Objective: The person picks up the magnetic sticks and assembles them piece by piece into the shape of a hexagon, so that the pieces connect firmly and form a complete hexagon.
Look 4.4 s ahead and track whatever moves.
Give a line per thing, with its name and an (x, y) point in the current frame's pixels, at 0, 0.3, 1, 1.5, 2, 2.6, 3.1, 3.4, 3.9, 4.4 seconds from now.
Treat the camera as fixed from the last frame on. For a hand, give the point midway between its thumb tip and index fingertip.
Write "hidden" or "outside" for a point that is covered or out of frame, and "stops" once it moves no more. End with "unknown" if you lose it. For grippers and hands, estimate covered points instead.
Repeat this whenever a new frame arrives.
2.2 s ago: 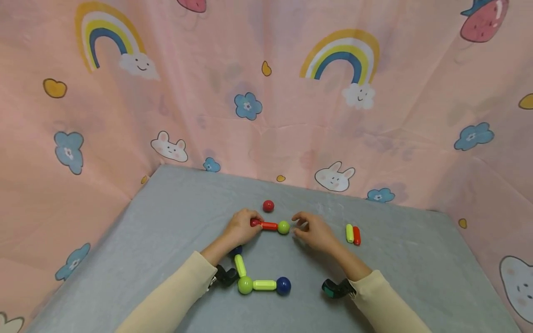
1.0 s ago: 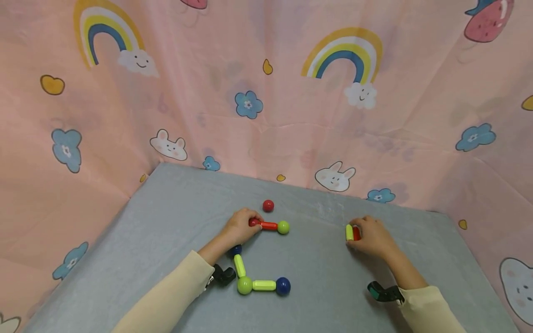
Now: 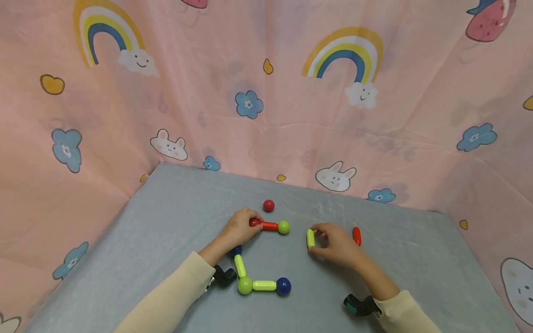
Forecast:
lime green magnetic stick: (311, 239) (296, 241) (288, 240) (288, 240) (287, 241) (285, 234) (279, 229) (272, 227) (268, 224) (273, 227)
left hand: (270, 224) (270, 224) (270, 224) (270, 224) (270, 224) (266, 223) (258, 226) (261, 220) (260, 216) (260, 216)
right hand: (316, 239) (302, 242) (293, 241) (293, 240) (292, 242) (293, 236) (289, 231) (284, 229) (279, 224) (274, 205)

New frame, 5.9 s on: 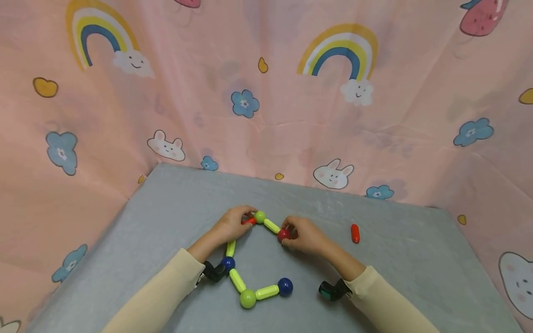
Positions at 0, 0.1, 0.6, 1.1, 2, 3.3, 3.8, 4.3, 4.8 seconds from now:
red magnetic ball: (283, 235) (285, 236) (285, 237) (285, 237) (285, 237) (285, 237) (282, 239) (283, 243) (283, 249)
red magnetic stick: (355, 233) (355, 233) (355, 233) (354, 233) (351, 232) (291, 249) (290, 252) (291, 258) (288, 264)
left hand: (262, 217) (262, 219) (258, 225) (257, 225) (257, 225) (256, 225) (256, 225) (254, 229) (253, 230)
right hand: (289, 236) (290, 236) (298, 235) (342, 227) (354, 231) (300, 250) (295, 254) (294, 264) (291, 272)

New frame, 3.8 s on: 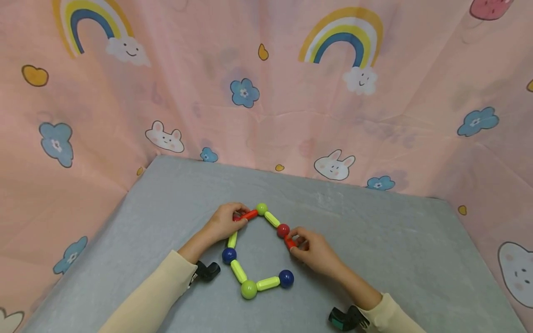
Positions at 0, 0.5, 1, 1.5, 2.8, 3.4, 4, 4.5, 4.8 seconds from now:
magnetic stick and ball assembly: (257, 250) (258, 250) (259, 251) (258, 252) (260, 254) (265, 247) (279, 230) (285, 220) (286, 221)
lime green magnetic stick: (272, 219) (274, 221) (274, 225) (274, 228) (276, 231) (284, 229) (304, 221) (309, 213) (309, 212)
red magnetic ball: (283, 230) (284, 234) (283, 240) (282, 243) (282, 247) (288, 243) (312, 231) (319, 222) (320, 221)
red magnetic stick: (291, 243) (292, 249) (289, 255) (285, 259) (285, 264) (287, 264) (303, 247) (308, 238) (310, 236)
left hand: (257, 216) (255, 220) (254, 221) (243, 230) (246, 242) (252, 233) (265, 215) (270, 208) (269, 210)
right hand: (296, 245) (295, 255) (292, 262) (290, 264) (292, 269) (290, 237) (313, 230) (318, 222) (318, 220)

